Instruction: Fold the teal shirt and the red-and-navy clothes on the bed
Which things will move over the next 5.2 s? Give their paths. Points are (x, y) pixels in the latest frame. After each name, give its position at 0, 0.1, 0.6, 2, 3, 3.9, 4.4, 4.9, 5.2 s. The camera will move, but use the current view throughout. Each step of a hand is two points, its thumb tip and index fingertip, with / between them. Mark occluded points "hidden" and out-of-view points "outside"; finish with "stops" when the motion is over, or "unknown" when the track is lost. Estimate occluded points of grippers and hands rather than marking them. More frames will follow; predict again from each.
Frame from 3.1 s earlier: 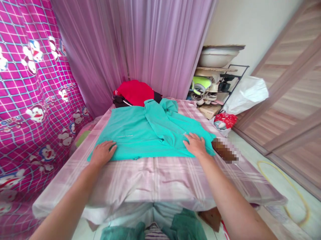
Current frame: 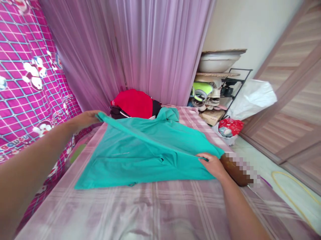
left hand: (108, 121)/(109, 119) (101, 134)/(103, 131) (92, 160)/(99, 159) (132, 160)/(132, 149) (125, 166)/(125, 158) (123, 168)/(121, 159) (123, 165)/(121, 159) (133, 152)/(133, 153) (133, 148)/(131, 152)
right hand: (199, 158)/(195, 157) (201, 160)/(196, 160) (202, 163)/(193, 158) (190, 161)/(188, 153) (147, 152)/(146, 149) (144, 155)/(142, 148) (156, 142)/(155, 139) (163, 134)/(161, 137) (164, 134)/(162, 137)

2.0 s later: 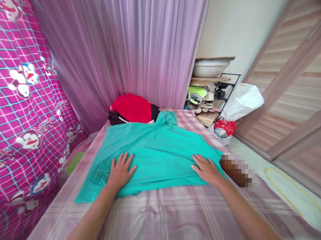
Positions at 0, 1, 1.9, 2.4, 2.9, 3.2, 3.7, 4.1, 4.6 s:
teal shirt: (153, 157) (159, 155) stops
left hand: (134, 166)/(133, 155) (127, 173)/(126, 165) (125, 175)/(122, 166) (124, 172)/(122, 166) (134, 158)/(134, 159) (134, 153)/(133, 158) (131, 121)/(128, 119) (137, 122)/(135, 118) (137, 112)/(135, 112)
right hand: (191, 164)/(189, 155) (148, 157)/(147, 154) (146, 161)/(143, 153) (157, 147)/(156, 143) (164, 138)/(162, 141) stops

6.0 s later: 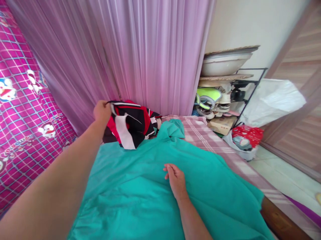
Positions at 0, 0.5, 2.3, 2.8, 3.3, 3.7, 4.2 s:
red-and-navy garment: (130, 122) (129, 123) (133, 112) (129, 120) stops
left hand: (112, 106)/(111, 107) (114, 137)/(110, 137) (139, 89)/(131, 73) (120, 177)/(123, 168) (119, 198)/(118, 182) stops
right hand: (168, 164)/(163, 166) (166, 164)/(163, 167) (165, 164)/(161, 167) (165, 165)/(161, 168) (152, 190)/(150, 177) (210, 206)/(204, 188) (221, 202)/(214, 190)

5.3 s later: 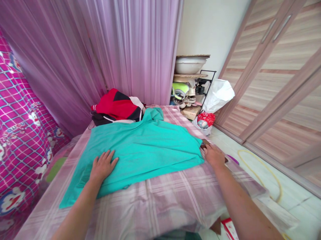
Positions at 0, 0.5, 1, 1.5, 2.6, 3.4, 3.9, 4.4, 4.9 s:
teal shirt: (139, 152) (142, 151) (142, 151) (145, 150) (138, 152) (138, 152) (138, 152) (137, 146) (136, 141)
left hand: (116, 159)/(114, 151) (117, 159)/(114, 151) (105, 159)/(105, 153) (88, 171)/(75, 178) (101, 163)/(100, 155) (121, 164)/(120, 155) stops
right hand: (205, 148)/(203, 144) (186, 145)/(183, 138) (180, 153)/(178, 147) (190, 149)/(192, 144) (165, 144)/(165, 138) (171, 155)/(169, 148) (159, 132)/(160, 128) (162, 123)/(164, 123) (155, 129)/(155, 125)

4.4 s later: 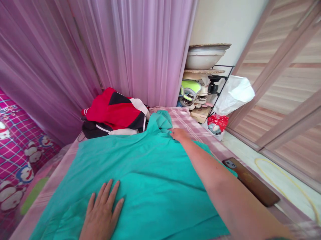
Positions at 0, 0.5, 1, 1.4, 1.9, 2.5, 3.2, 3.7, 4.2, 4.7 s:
teal shirt: (143, 181) (144, 190) (144, 190) (144, 190) (154, 174) (154, 184) stops
left hand: (119, 203)/(119, 183) (121, 201)/(119, 182) (114, 182)/(116, 176) (114, 139)/(114, 134) (116, 137)/(114, 135) (146, 153)/(144, 147) (155, 148)/(151, 141) (154, 191)/(152, 173) stops
right hand: (171, 132)/(173, 131) (164, 141)/(163, 135) (171, 149)/(173, 142) (171, 149)/(173, 142) (171, 149)/(172, 142) (171, 149)/(173, 142) (171, 148)/(172, 142) (171, 148)/(172, 141) (198, 168)/(197, 158) (201, 177)/(197, 166)

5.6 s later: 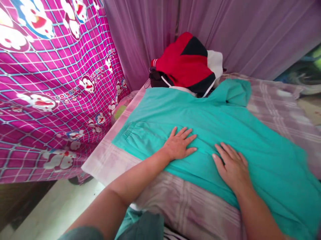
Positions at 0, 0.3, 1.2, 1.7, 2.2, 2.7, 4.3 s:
teal shirt: (211, 133) (211, 133) (211, 133) (211, 133) (211, 133) (193, 146) (192, 139)
left hand: (197, 150)/(196, 136) (196, 148)/(196, 135) (142, 137)/(145, 129) (171, 151)/(170, 138) (151, 141)/(152, 133) (120, 130)/(123, 126) (122, 122)/(121, 121)
right hand: (215, 155)/(214, 146) (215, 154)/(215, 143) (238, 174)/(242, 162) (178, 155)/(182, 143) (242, 176)/(245, 165) (253, 181)/(249, 173) (254, 182)/(248, 173)

